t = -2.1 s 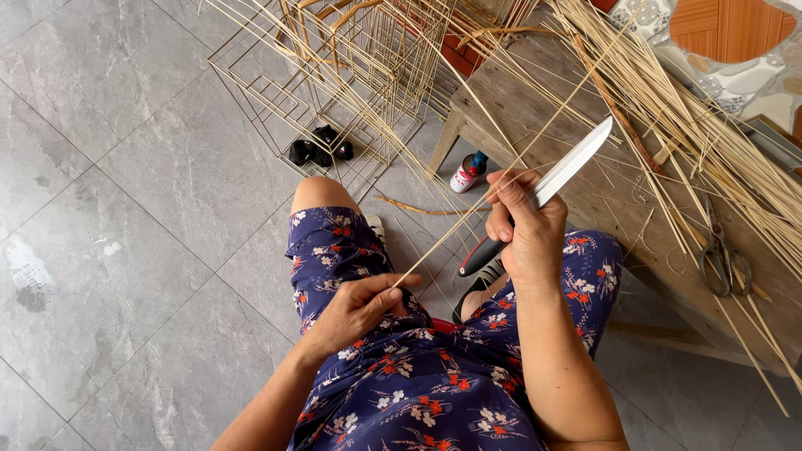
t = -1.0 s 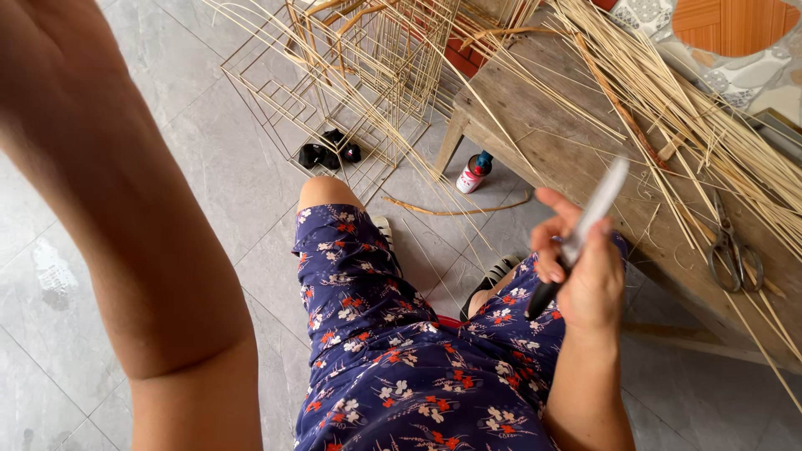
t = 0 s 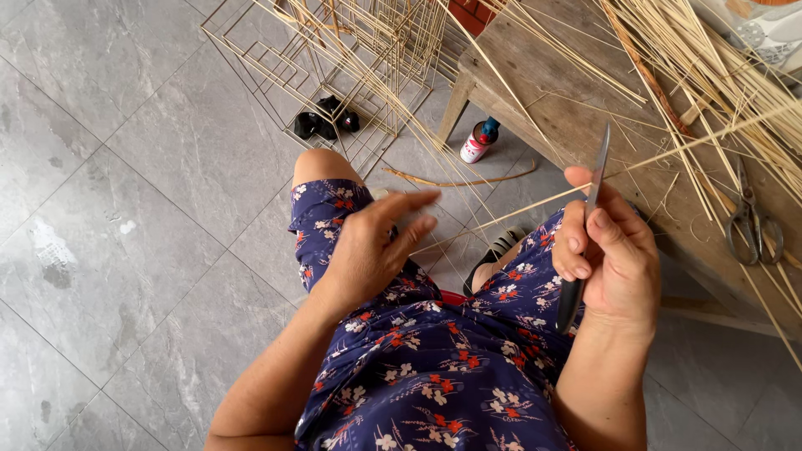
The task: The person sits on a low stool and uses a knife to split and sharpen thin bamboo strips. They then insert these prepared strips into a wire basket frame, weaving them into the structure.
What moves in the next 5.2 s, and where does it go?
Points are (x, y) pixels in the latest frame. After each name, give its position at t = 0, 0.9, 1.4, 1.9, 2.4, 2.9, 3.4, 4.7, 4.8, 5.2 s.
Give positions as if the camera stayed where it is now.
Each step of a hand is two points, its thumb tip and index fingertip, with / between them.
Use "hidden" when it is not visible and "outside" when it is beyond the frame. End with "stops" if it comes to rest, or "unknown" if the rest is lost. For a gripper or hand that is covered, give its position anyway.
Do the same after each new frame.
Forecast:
knife with black handle: (586, 228) (533, 266) (527, 252) (531, 253) (519, 254) (537, 247) (522, 250) (559, 231) (559, 229) (579, 217)
thin bamboo strip: (576, 190) (504, 186) (521, 216) (528, 218) (518, 223) (527, 217) (514, 224) (496, 232) (495, 230) (446, 255)
left hand: (433, 220)/(435, 193) (460, 219)/(461, 218) (461, 252)/(461, 242) (468, 259)/(477, 252) (477, 263)/(483, 244) (448, 266)/(458, 251) (476, 252)/(485, 245) (436, 267)/(448, 259) (432, 267)/(444, 260) (434, 266)/(443, 252)
right hand: (604, 213)/(576, 174) (523, 275)/(520, 219) (513, 245)/(517, 204) (521, 241)/(518, 215) (507, 245)/(503, 228) (530, 230)/(525, 216) (514, 237)/(507, 221) (549, 216)/(540, 197) (549, 214)/(542, 197) (572, 202)/(566, 186)

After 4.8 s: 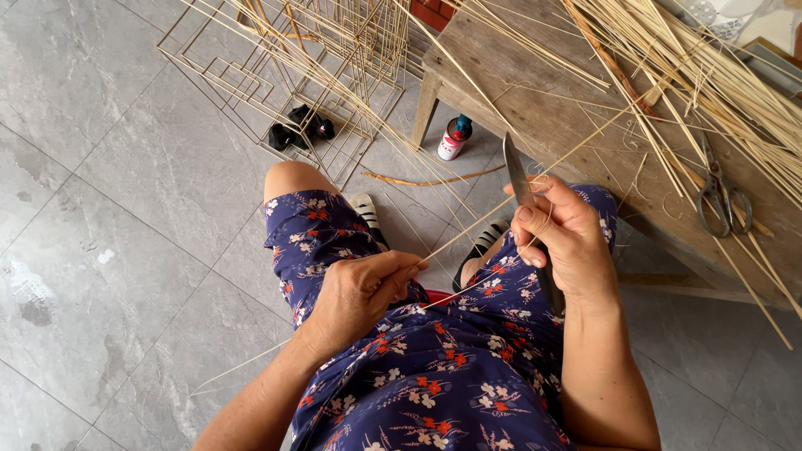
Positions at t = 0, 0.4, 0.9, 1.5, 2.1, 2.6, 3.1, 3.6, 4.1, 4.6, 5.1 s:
knife with black handle: (531, 222) (549, 209) (628, 185) (570, 242) (532, 223) (578, 203) (491, 245) (648, 174) (487, 248) (554, 213) (524, 251)
thin bamboo strip: (469, 228) (423, 258) (382, 251) (391, 227) (455, 223) (451, 220) (463, 216) (452, 223) (467, 217) (453, 225) (432, 190)
left hand: (410, 271)/(421, 263) (412, 270)/(420, 255) (371, 262)/(383, 261) (386, 232)/(404, 234) (414, 249)/(427, 245) (386, 255)/(392, 250) (431, 240)/(445, 244) (374, 258)/(385, 259) (426, 239)/(435, 237) (388, 256)/(400, 256) (419, 203)/(440, 194)
right hand: (520, 208)/(513, 192) (540, 194)/(534, 179) (633, 158)/(629, 145) (549, 243)/(544, 236) (520, 211)/(509, 174) (579, 181)/(566, 152) (485, 233)/(467, 197) (652, 160)/(645, 120) (472, 236)/(463, 210) (545, 192)/(536, 176) (515, 246)/(496, 226)

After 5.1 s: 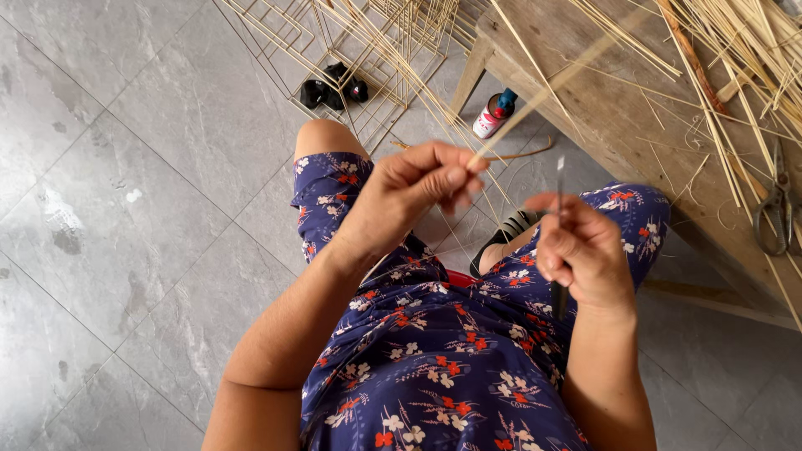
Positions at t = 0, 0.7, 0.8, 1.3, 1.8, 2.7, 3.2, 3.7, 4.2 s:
knife with black handle: (559, 238) (511, 258) (518, 244) (524, 238) (551, 217) (612, 194) (715, 195) (577, 235) (539, 218)
thin bamboo strip: (471, 163) (407, 150) (417, 179) (496, 204) (471, 216) (430, 234) (364, 225) (412, 199) (478, 207)
left hand: (457, 175)/(479, 168) (374, 139)/(381, 136) (400, 179)/(407, 176) (444, 223)/(449, 206) (419, 242)/(432, 235) (394, 249)/(410, 241) (356, 230)/(369, 227) (401, 203)/(422, 201) (461, 220)/(470, 215)
right hand: (550, 231)/(531, 208) (510, 252)/(494, 192) (518, 233)/(509, 176) (520, 219)/(498, 192) (542, 202)/(534, 176) (610, 168)/(601, 147) (738, 156)/(743, 140) (561, 233)/(561, 196) (530, 204)/(513, 163)

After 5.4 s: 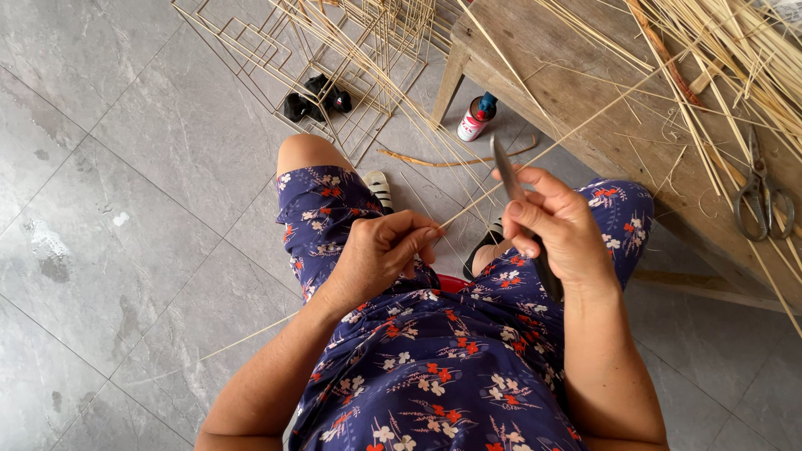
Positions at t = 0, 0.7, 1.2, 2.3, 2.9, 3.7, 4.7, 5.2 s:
knife with black handle: (524, 217) (637, 171) (516, 240) (543, 209) (510, 235) (524, 220) (509, 236) (511, 226)
thin bamboo strip: (451, 222) (420, 224) (473, 207) (447, 222) (479, 205) (468, 213) stops
left hand: (432, 229)/(440, 233) (361, 247)/(375, 248) (456, 213)/(468, 216) (412, 239)/(420, 239) (447, 217)/(460, 210) (436, 229)/(440, 227) (432, 226)/(436, 227) (437, 234)/(441, 232)
right hand: (511, 206)/(500, 179) (635, 149)/(633, 123) (515, 230)/(501, 186) (533, 193)/(521, 172) (512, 219)/(497, 182) (513, 209)/(499, 186) (494, 223)/(481, 188) (497, 218)/(490, 192)

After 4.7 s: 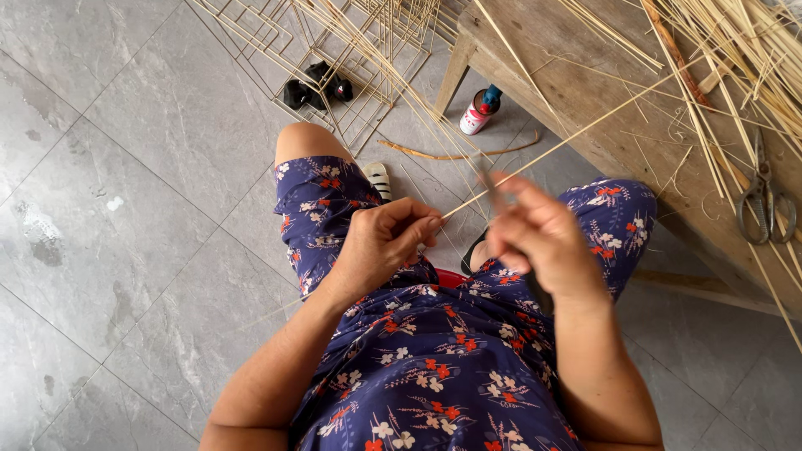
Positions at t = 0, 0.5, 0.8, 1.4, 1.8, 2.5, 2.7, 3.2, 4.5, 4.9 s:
knife with black handle: (511, 233) (513, 223) (539, 208) (576, 191) (540, 225) (470, 241) (498, 221) (586, 204) (506, 198) (511, 201)
thin bamboo strip: (464, 205) (466, 211) (455, 218) (441, 222) (447, 207) (459, 205) (447, 209) (342, 202) (399, 92) hidden
left hand: (434, 221)/(438, 222) (439, 229)/(443, 227) (428, 232)/(433, 233) (409, 237)/(414, 237) (432, 215)/(440, 212) (423, 227)/(428, 224) (410, 233)/(416, 232) (318, 227)/(331, 228) (407, 71)/(407, 79) (416, 97)/(418, 105)
right hand: (497, 220)/(485, 183) (499, 214)/(493, 188) (527, 198)/(516, 172) (571, 169)/(562, 148) (532, 211)/(521, 159) (455, 234)/(442, 208) (484, 209)/(471, 190) (587, 184)/(576, 147) (481, 181)/(474, 178) (488, 190)/(486, 189)

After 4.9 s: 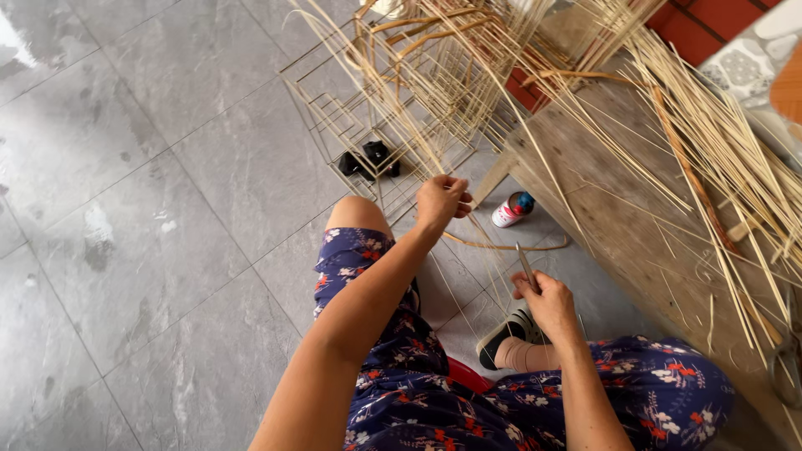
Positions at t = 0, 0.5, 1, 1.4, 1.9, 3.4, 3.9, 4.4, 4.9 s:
knife with black handle: (536, 294) (698, 264) (729, 256) (707, 249) (711, 217) (697, 203) (637, 200) (623, 230) (615, 285)
thin bamboo strip: hidden hidden hidden hidden hidden (680, 147) (605, 179) (546, 179) (490, 170)
left hand: (463, 180)/(463, 186) (466, 183)/(459, 195) (470, 194)/(467, 202) (497, 199)/(495, 205) (513, 204)/(511, 208) (549, 184)/(561, 160) (587, 211)/(596, 215) (541, 159)/(548, 163) (523, 180)/(528, 181)
right hand: (516, 278)/(514, 277) (688, 243)/(679, 234) (721, 231)/(718, 230) (677, 229)/(689, 224) (685, 190)/(689, 187) (659, 177)/(654, 174) (598, 182)/(594, 182) (586, 208)/(581, 218) (628, 263)/(591, 225)

